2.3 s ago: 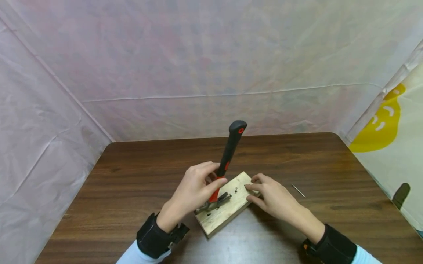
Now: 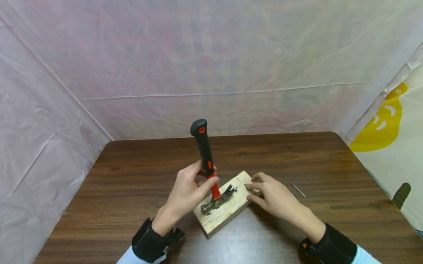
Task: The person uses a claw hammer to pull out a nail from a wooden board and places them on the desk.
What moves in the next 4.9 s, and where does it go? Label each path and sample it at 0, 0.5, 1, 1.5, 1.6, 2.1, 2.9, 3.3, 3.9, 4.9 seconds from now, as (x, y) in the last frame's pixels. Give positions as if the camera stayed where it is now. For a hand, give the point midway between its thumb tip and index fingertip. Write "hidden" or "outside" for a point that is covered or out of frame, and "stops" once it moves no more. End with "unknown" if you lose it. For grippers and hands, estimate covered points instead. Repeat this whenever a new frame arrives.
metal nail: (231, 190) (231, 189) (230, 189) (229, 189) (229, 189) (229, 189) (232, 190) (236, 193) hidden (239, 191)
right hand: (244, 192) (244, 191) (244, 192) (245, 189) (245, 188) (245, 185) (235, 186) (233, 191) (232, 198) (238, 191)

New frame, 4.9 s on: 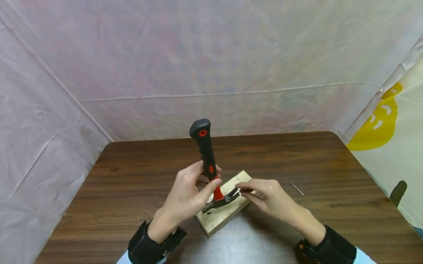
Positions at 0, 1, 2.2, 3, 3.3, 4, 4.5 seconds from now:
metal nail: (239, 191) hidden hidden hidden hidden (302, 185) (302, 185)
right hand: (238, 190) (269, 179) (290, 185) (291, 183) (278, 179) (252, 179) (250, 185)

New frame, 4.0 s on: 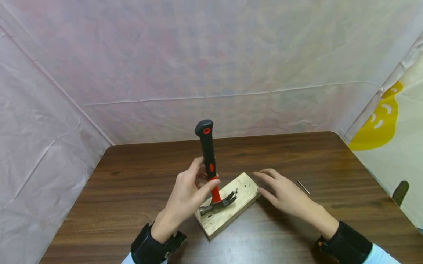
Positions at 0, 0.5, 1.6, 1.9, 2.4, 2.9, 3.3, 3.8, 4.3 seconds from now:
claw hammer with red and black handle: (211, 168) (210, 168) (211, 167) (211, 167) (215, 167) (221, 166) (226, 166) (229, 165) (230, 165)
left hand: (216, 171) (216, 171) (215, 170) (215, 170) (218, 168) (224, 167) (228, 167) (230, 166) (232, 164)
right hand: (253, 180) (250, 186) (249, 190) stops

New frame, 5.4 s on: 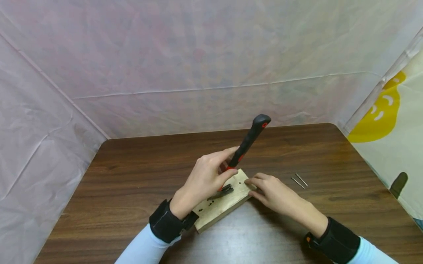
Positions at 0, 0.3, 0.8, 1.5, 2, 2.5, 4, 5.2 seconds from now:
claw hammer with red and black handle: (237, 158) (238, 156) (237, 156) (232, 156) (228, 156) (222, 158) (210, 162) (199, 164)
left hand: (238, 159) (239, 159) (238, 158) (237, 153) (233, 152) (227, 155) (215, 160) (204, 163)

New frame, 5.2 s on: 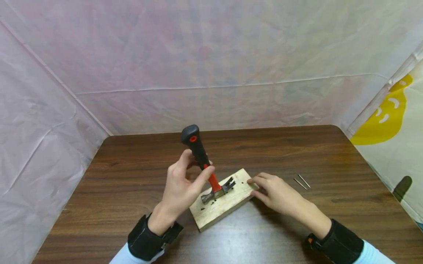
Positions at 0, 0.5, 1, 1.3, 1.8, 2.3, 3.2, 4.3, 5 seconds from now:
claw hammer with red and black handle: (204, 164) (198, 163) (193, 164) stops
metal nail: (231, 182) (230, 181) (229, 180) (228, 180) (228, 181) (229, 182) (230, 182) (234, 180) (265, 167)
left hand: (209, 162) (203, 163) (199, 163) stops
right hand: (247, 187) (246, 187) (241, 180) (235, 182) (229, 182) (227, 183) (226, 182) (232, 179) (261, 167)

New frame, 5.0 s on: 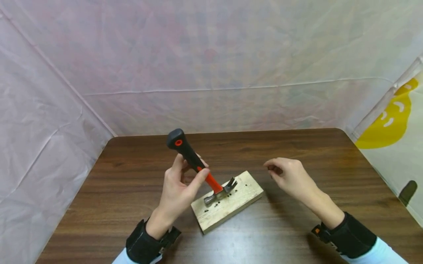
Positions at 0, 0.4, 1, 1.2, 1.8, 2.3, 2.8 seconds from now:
claw hammer with red and black handle: (198, 165) (198, 165) (197, 165) (198, 164) (199, 165) (202, 166) (207, 169)
metal nail: (268, 169) (281, 172) (290, 175) hidden hidden hidden hidden
left hand: (203, 163) (203, 164) (203, 163) (203, 164) (205, 165) (207, 166) (211, 167)
right hand: (264, 169) (277, 172) (289, 177) (291, 178) (300, 180) (301, 178) (289, 168)

